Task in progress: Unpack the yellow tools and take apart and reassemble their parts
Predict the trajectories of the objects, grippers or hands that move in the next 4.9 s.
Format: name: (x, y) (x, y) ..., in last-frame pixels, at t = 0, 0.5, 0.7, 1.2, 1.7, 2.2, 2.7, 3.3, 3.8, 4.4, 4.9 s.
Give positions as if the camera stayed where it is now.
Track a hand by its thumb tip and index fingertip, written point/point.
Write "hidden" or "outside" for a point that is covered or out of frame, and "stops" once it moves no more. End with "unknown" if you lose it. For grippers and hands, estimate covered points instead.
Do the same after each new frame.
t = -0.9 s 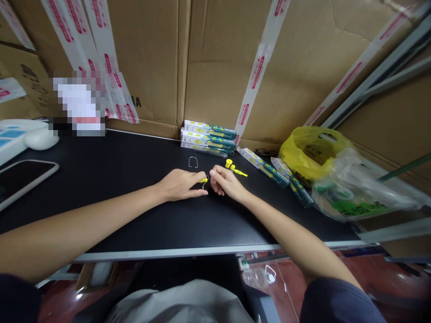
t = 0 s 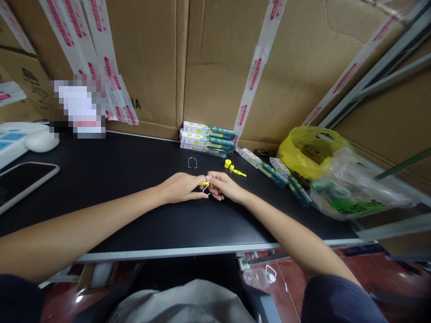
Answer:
bent metal wire clip: (206, 190) (207, 193) (207, 192) (207, 193) (207, 191) (211, 178) (191, 159) (183, 167) (177, 170) stops
bent metal wire clip: (193, 162) (193, 162) (193, 162) (193, 162) (193, 162) (193, 162) (193, 162) (185, 167) (178, 170) stops
left hand: (204, 195)/(203, 187) (206, 196)/(201, 187) (206, 197)/(202, 186) (206, 196)/(200, 187) (206, 195)/(199, 186) (206, 193)/(195, 190) (202, 193)/(196, 191) (199, 187)/(198, 189) (205, 193)/(210, 193) (207, 191)/(217, 195) (204, 189)/(219, 196)
right hand: (205, 177)/(206, 187) (205, 177)/(211, 185) (205, 177)/(212, 184) (205, 176)/(214, 184) (203, 176)/(213, 184) (213, 166)/(218, 175) (192, 154)/(197, 160) (188, 164)/(186, 165) (200, 165)/(196, 173) (203, 169)/(203, 175) (202, 183)/(199, 181)

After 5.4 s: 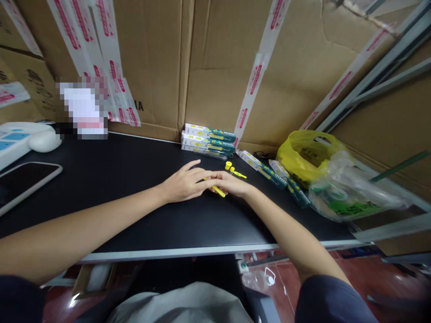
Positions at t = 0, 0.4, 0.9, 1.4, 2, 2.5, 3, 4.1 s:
slim yellow plunger rod: (215, 188) (213, 181) (211, 172) (210, 175) (203, 169) (205, 173) (202, 164) (204, 157)
small round yellow cap: (228, 168) (228, 168) hidden hidden hidden (219, 172) hidden (220, 171)
left hand: (202, 185)/(217, 182) (203, 181)/(213, 178) (201, 174)/(211, 169) (201, 179)/(210, 171) (195, 173)/(202, 168) (197, 175)/(204, 172) (203, 183)/(211, 180) (203, 186)/(207, 185)
right hand: (206, 182)/(209, 186) (206, 181)/(209, 183) (219, 169)/(225, 168) (221, 161)/(226, 167) (219, 173)/(221, 171) (214, 172)/(212, 172) (212, 166)/(213, 167) (213, 149)/(214, 146)

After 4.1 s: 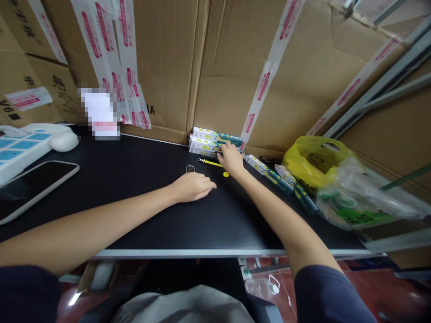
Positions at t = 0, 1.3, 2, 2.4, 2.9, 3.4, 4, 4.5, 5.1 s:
long white and teal tool box: (217, 135) (217, 133) (225, 166) (223, 168) (224, 169) (223, 170) (223, 171) (225, 167) (227, 165)
left hand: (210, 189)/(213, 188) (210, 187)/(213, 187) (201, 164)/(206, 158) (200, 163)/(201, 159) (200, 165)/(200, 162) (199, 166)/(201, 163) (195, 167)/(202, 166) (194, 161)/(199, 160) (196, 164)/(200, 163)
right hand: (220, 153)/(220, 151) (229, 141)/(228, 134) (239, 173)/(238, 166) (237, 175)/(237, 168) (238, 175)/(236, 168) (237, 176)/(236, 169) (237, 177)/(235, 169) (238, 175)/(238, 167) (238, 175)/(240, 167)

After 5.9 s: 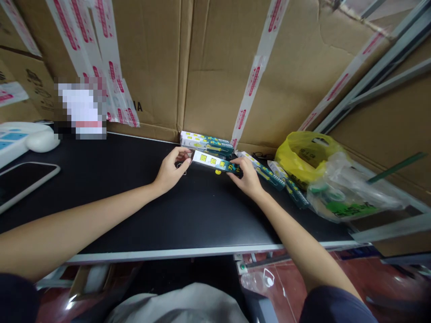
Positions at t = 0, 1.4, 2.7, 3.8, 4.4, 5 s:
long white and teal tool box: (217, 162) (216, 166) (216, 167) (235, 161) (241, 158) (250, 148)
yellow syringe-style tool with wire clips: hidden hidden hidden (199, 162) (198, 157) (203, 144)
left hand: (189, 160)/(191, 153) (189, 167)/(191, 175) (191, 166)/(190, 172) (194, 166)/(187, 159) (188, 155)/(189, 159) (176, 147)/(181, 154)
right hand: (229, 172)/(230, 164) (229, 174)/(228, 166) (230, 173)/(228, 164) (248, 164)/(247, 157) (251, 162)/(252, 154) (254, 159)/(258, 151)

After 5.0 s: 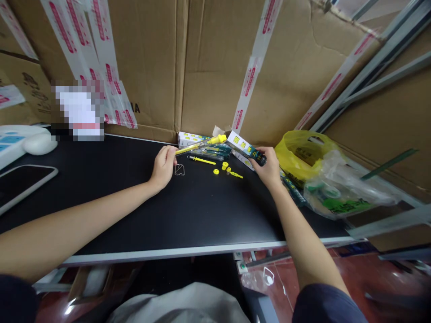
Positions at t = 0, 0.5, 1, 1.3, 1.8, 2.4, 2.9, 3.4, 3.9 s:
long white and teal tool box: (246, 148) (247, 150) (247, 156) (248, 158) (249, 163) (256, 168) stops
yellow syringe-style tool with wire clips: (200, 144) (204, 154) (204, 166) (203, 168) (204, 168) (203, 169) (204, 170) (204, 178) (204, 179)
left hand: (173, 147)/(178, 154) (175, 148)/(179, 157) (179, 151)/(182, 162) (180, 152)/(182, 163) (181, 152)/(182, 163) (182, 152)/(183, 163) (189, 160)/(191, 165) (200, 185)/(203, 174) (201, 185)/(209, 174)
right hand: (251, 159)/(255, 151) (250, 162)/(253, 154) (250, 165)/(253, 158) (254, 167)/(255, 160) (254, 169)/(255, 163) (227, 175)/(226, 179) (230, 168)/(231, 181) (226, 170)/(229, 183) (226, 171)/(228, 184)

